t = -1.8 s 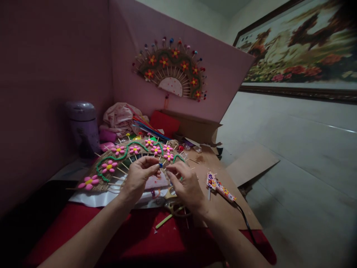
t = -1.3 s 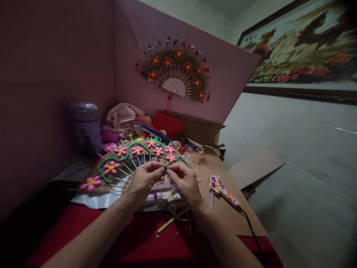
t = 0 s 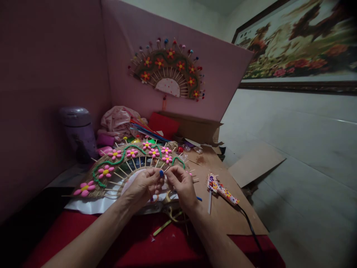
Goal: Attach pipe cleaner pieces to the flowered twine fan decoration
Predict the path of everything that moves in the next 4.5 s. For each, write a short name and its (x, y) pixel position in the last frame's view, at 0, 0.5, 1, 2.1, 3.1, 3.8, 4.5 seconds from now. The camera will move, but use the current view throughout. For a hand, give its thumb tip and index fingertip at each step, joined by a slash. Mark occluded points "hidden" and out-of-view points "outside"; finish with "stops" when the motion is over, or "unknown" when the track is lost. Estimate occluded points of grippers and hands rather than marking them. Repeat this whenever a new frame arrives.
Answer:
left hand: (165, 173)/(164, 176) (167, 176)/(165, 180) (167, 175)/(163, 180) (168, 176)/(164, 182) stops

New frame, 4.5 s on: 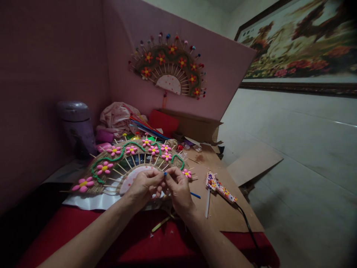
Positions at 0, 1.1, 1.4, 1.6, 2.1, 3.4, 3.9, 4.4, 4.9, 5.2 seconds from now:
floral-patterned hot glue gun: (215, 184) (215, 184) (216, 184) (214, 183) (227, 179) (187, 186) stops
left hand: (168, 175)/(164, 181) (164, 174)/(164, 173) (163, 172)/(163, 173) (163, 172)/(162, 172) (163, 172)/(162, 172) (164, 174)/(164, 175) stops
right hand: (165, 172)/(167, 175) (180, 167)/(173, 165) (220, 182)/(216, 173) (223, 194)/(216, 182) (221, 185)/(217, 190) (180, 195)/(179, 208) (179, 195)/(180, 209) (179, 195)/(181, 210) stops

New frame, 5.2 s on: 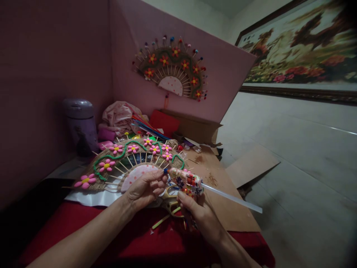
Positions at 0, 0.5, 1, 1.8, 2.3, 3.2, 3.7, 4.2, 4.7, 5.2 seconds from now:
right hand: (180, 193)/(182, 210) (181, 192)/(181, 208) (179, 192)/(179, 207) (179, 191)/(180, 206) (181, 189)/(176, 198) (178, 185)/(173, 194) (179, 186)/(174, 194) stops

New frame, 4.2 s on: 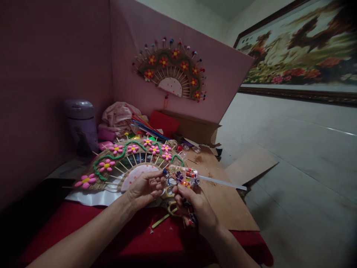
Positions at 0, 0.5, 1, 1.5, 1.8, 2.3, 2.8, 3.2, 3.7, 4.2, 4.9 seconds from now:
floral-patterned hot glue gun: (185, 179) (186, 179) (185, 179) (187, 179) (186, 179) (186, 179) (190, 179) (193, 178) (197, 175) (190, 178) (187, 180)
right hand: (179, 185)/(174, 192) (180, 185)/(174, 192) (180, 186)/(174, 193) (182, 185)/(173, 189) (181, 185)/(174, 190) (181, 186)/(174, 191) (183, 186)/(174, 189) (186, 185)/(177, 188) (190, 182)/(180, 185) (184, 184)/(176, 187) (181, 186)/(175, 191)

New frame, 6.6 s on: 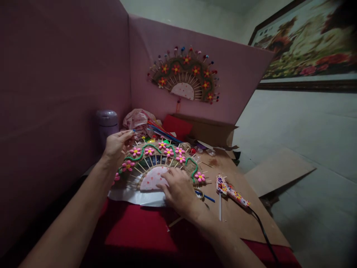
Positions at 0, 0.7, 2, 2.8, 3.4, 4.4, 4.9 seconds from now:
small blue pipe cleaner coil: (134, 131) (137, 136) (136, 141) stops
left hand: (136, 132)/(134, 133) (140, 139)/(138, 138) (139, 142)/(136, 143) (140, 143)/(139, 141) stops
right hand: (160, 183)/(162, 179) (157, 185)/(160, 184) stops

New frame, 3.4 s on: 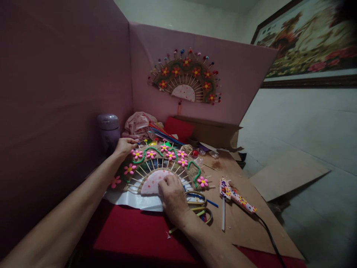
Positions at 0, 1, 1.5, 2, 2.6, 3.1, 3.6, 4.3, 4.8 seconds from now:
left hand: (142, 145)/(140, 144) (141, 146)/(141, 143) (140, 147)/(141, 142) (140, 146)/(140, 141) (134, 150)/(140, 142) (135, 150)/(141, 142) (139, 147)/(140, 141) (133, 149)/(139, 141) (133, 148)/(138, 141)

